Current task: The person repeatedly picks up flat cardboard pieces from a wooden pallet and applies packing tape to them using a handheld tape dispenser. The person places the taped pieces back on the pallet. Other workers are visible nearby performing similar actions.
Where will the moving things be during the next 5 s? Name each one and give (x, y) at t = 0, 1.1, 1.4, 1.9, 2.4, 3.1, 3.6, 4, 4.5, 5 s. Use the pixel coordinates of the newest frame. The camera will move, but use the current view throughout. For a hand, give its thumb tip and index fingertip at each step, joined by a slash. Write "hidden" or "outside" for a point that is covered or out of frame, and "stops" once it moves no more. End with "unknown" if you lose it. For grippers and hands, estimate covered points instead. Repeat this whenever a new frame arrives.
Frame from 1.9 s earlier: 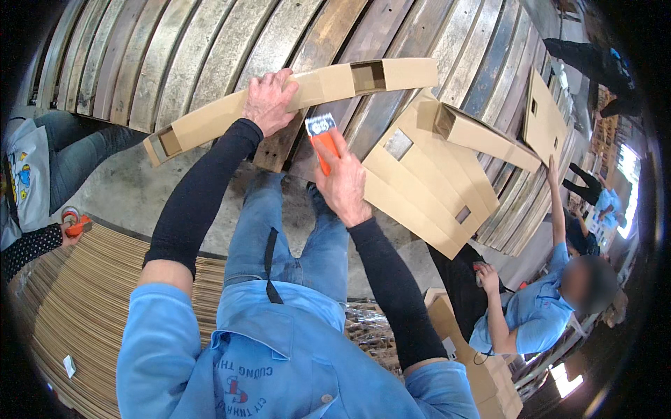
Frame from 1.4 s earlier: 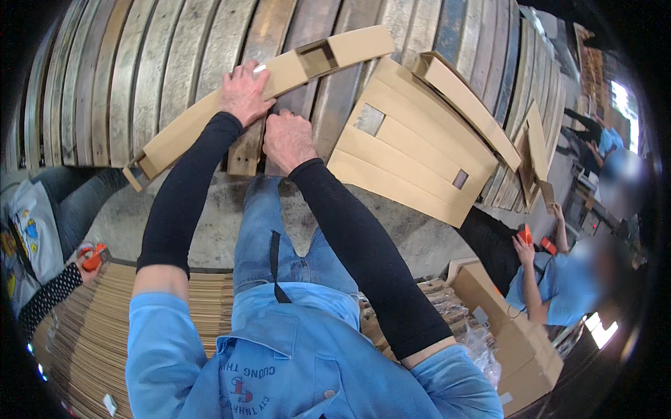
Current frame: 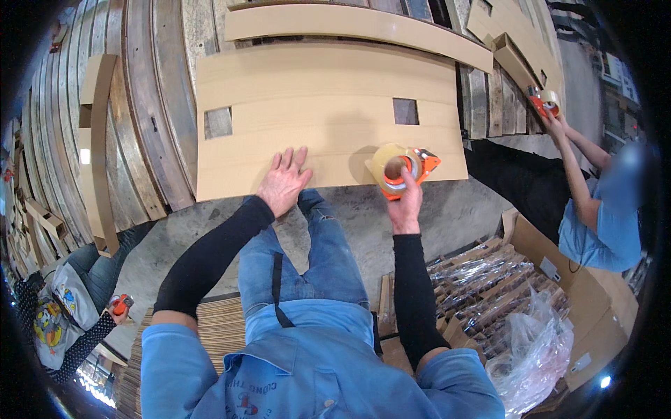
orange tape dispenser: (404, 170) (351, 164) (353, 172) (388, 191) (370, 132) (361, 169) (333, 135) (347, 143) (355, 156) (342, 157)
brown cardboard piece with two cutouts: (327, 120) (316, 126) (337, 137) (344, 128) (327, 135) (318, 140) (314, 134) (317, 130) (311, 136) (311, 133)
left hand: (294, 184)/(302, 173) (294, 136)/(281, 97) (310, 173)/(303, 147) (311, 173)/(309, 168) (315, 162)/(311, 155) (320, 154)/(321, 141) (305, 145)/(303, 110) (313, 152)/(308, 130) (309, 139)/(305, 129) (335, 138)/(312, 120)
right hand: (404, 169)/(404, 160) (352, 172)/(357, 150) (354, 180)/(357, 158) (390, 192)/(393, 170) (372, 152)/(379, 125) (363, 186)/(361, 168) (342, 157)/(336, 139) (352, 165)/(346, 146) (359, 177)/(354, 157) (346, 174)/(345, 164)

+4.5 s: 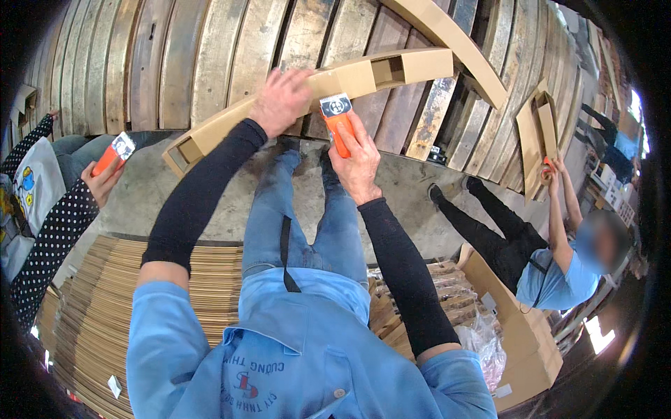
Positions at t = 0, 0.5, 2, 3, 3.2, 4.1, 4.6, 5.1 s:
orange tape dispenser: (340, 124) (326, 121) (465, 201) (475, 183) (478, 177) (493, 155) (500, 161) (507, 161)
brown cardboard piece with two cutouts: (304, 90) (309, 87) (508, 35) outside stops
left hand: (300, 94)/(299, 84) (326, 102)/(309, 78) (463, 106)/(470, 104) (435, 182)/(426, 170) (429, 124)/(417, 115) (406, 145)/(393, 136) (435, 141)/(422, 126) (442, 135)/(430, 122)
right hand: (336, 146)/(338, 124) (325, 138)/(327, 128) (469, 209)/(464, 200) (479, 190)/(475, 180) (483, 185)/(479, 177) (497, 163)/(492, 159) (502, 174)/(499, 159) (507, 172)/(503, 160)

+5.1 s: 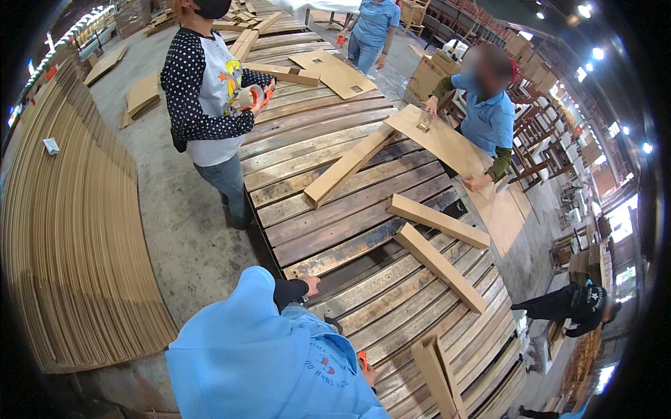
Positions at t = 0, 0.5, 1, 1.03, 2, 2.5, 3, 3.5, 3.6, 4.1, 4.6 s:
orange tape dispenser: (363, 362) (363, 366) (355, 370) (356, 373) (355, 396) (362, 391) (363, 398) (366, 408) (368, 410) (370, 413) (377, 417)
left hand: (317, 292)/(317, 283) (315, 307)/(317, 298) (306, 309)/(304, 297) (307, 312)/(305, 301) (346, 321)/(349, 310) (311, 325)/(312, 310) (330, 336)/(329, 325) (338, 343)/(341, 327) (338, 343)/(338, 331) (334, 351)/(332, 342) (338, 360)/(337, 350)
right hand: (357, 370)/(360, 361) (357, 375)/(359, 365) (356, 372)/(358, 367) (357, 375)/(360, 371) (352, 401)/(362, 398) (361, 395)/(368, 392) (364, 403)/(372, 398) (365, 414)/(373, 410) (367, 415)/(375, 411) (370, 417)/(377, 411) outside/(385, 415)

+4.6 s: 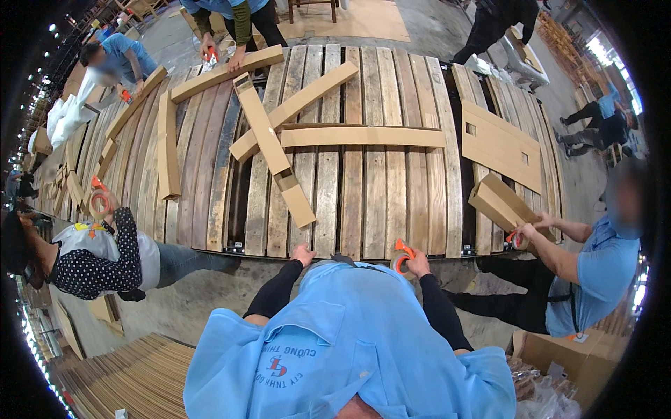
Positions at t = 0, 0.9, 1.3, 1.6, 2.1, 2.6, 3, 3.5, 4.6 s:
orange tape dispenser: (404, 258) (413, 254) (417, 253) (420, 255) (434, 260) (431, 270) (436, 264) (477, 236) (471, 255)
brown cardboard piece with two cutouts: (502, 145) (502, 145) (502, 145) (502, 145) (502, 145) (504, 138) (503, 134) (519, 153) (421, 227)
left hand: (314, 252)/(306, 246) (327, 249)/(318, 245) (332, 253)/(320, 241) (334, 250)/(321, 240) (370, 221)/(365, 212) (449, 136)/(454, 133) (457, 125)/(463, 124) (453, 173)/(455, 170) (344, 287)/(349, 283)
right hand: (407, 260)/(409, 248) (419, 258)/(419, 247) (422, 257)/(425, 247) (426, 259)/(428, 248) (438, 268)/(440, 257) (435, 276)/(433, 263) (442, 271)/(439, 257) (481, 239)/(471, 228) (477, 262)/(470, 246)

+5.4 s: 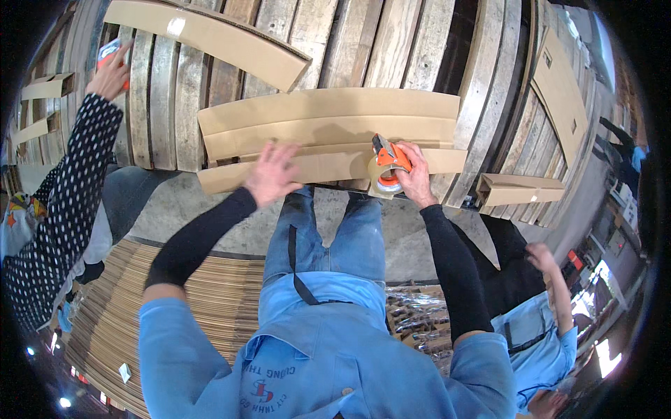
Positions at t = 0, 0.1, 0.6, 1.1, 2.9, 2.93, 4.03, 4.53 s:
orange tape dispenser: (388, 166) (389, 169) (370, 172) (375, 157) (378, 118) (376, 114) (390, 153) (367, 147)
brown cardboard piece with two cutouts: (327, 138) (330, 136) (344, 133) (351, 147) (340, 124) (339, 124) (359, 127) (364, 138)
left hand: (293, 184)/(284, 166) (306, 184)/(295, 167) (332, 121)/(315, 96) (334, 187)/(324, 157) (349, 137)/(337, 122) (347, 136)/(336, 122) (365, 139)/(365, 111) (359, 163)/(349, 144)
right hand: (398, 167)/(399, 147) (396, 170)/(400, 150) (375, 177)/(382, 158) (381, 168)/(385, 148) (384, 128)/(381, 103) (379, 125)/(374, 102) (398, 172)/(390, 156) (377, 165)/(369, 152)

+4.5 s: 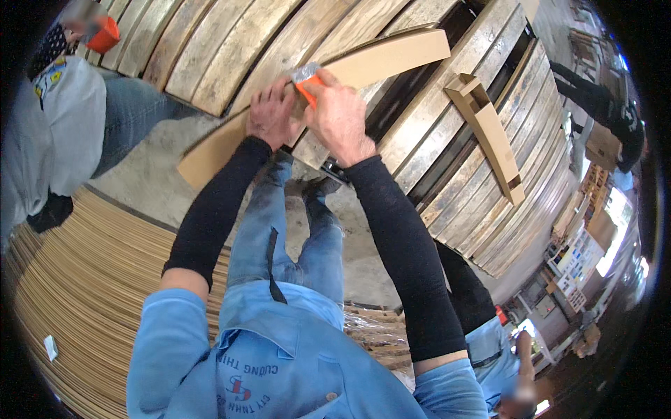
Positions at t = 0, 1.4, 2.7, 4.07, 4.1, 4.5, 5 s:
orange tape dispenser: (309, 84) (330, 111) (373, 278) (402, 279) (403, 280) (412, 280) (420, 278)
brown cardboard piece with two cutouts: (309, 86) (330, 89) outside stops
left hand: (295, 117)/(291, 92) (324, 91)/(318, 66) (310, 197)/(302, 178) (382, 199)/(375, 175) (383, 201)/(376, 177) (389, 225)/(381, 208) (388, 217)/(382, 194)
right hand: (313, 106)/(309, 90) (330, 128)/(331, 122) (378, 283)/(379, 282) (407, 276)/(406, 277) (408, 276)/(408, 277) (415, 278)/(415, 279) (426, 276)/(424, 277)

